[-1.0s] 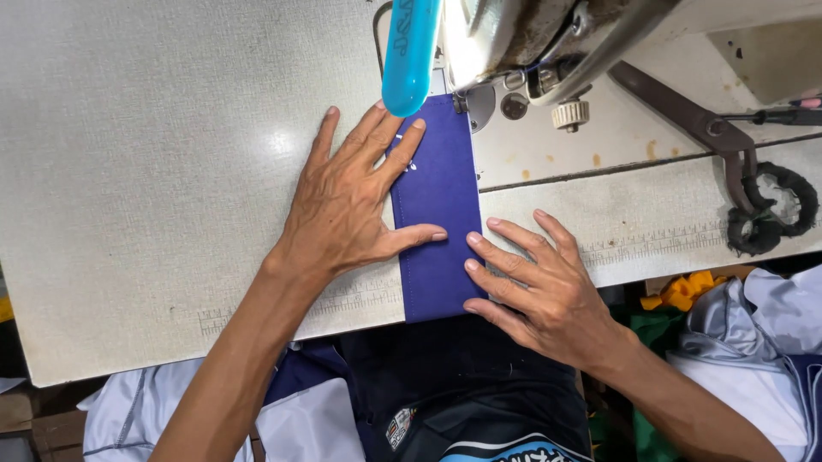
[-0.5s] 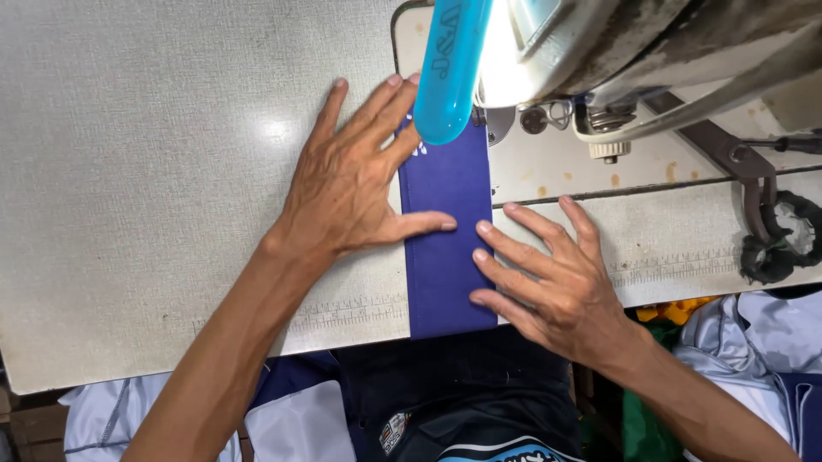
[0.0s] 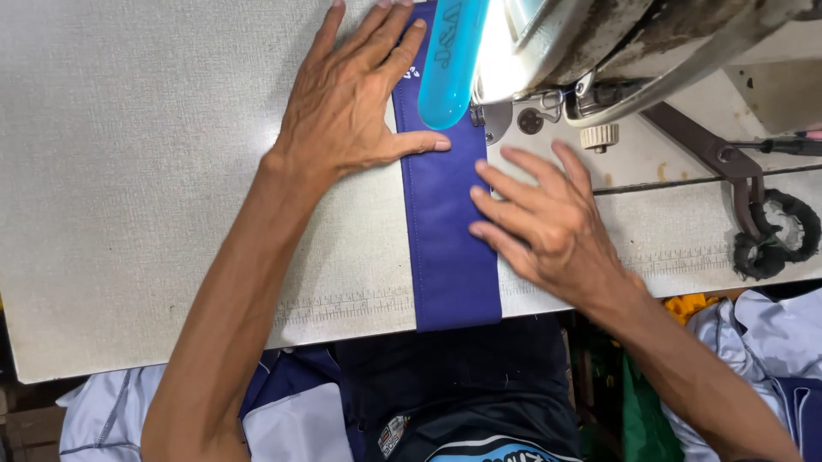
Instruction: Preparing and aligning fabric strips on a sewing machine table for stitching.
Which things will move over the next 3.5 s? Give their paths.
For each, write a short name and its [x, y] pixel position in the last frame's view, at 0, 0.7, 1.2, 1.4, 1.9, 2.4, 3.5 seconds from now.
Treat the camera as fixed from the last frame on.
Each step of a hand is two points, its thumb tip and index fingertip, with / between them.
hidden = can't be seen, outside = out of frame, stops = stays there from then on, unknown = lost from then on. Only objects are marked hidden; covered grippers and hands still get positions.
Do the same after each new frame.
purple fabric strip: [451, 225] [451, 208] [448, 197] [455, 189] [452, 188] [437, 139] [428, 108]
left hand: [454, 151]/[421, 18] [470, 275]/[455, 142] [462, 192]/[446, 39] [482, 238]/[457, 125] [475, 272]/[460, 144] [470, 192]/[463, 60] [460, 228]/[461, 170]
right hand: [471, 229]/[474, 196] [477, 269]/[481, 243] [473, 187]/[475, 161] [484, 299]/[481, 268] [479, 277]/[479, 256] [472, 191]/[472, 171] [522, 231]/[485, 230]

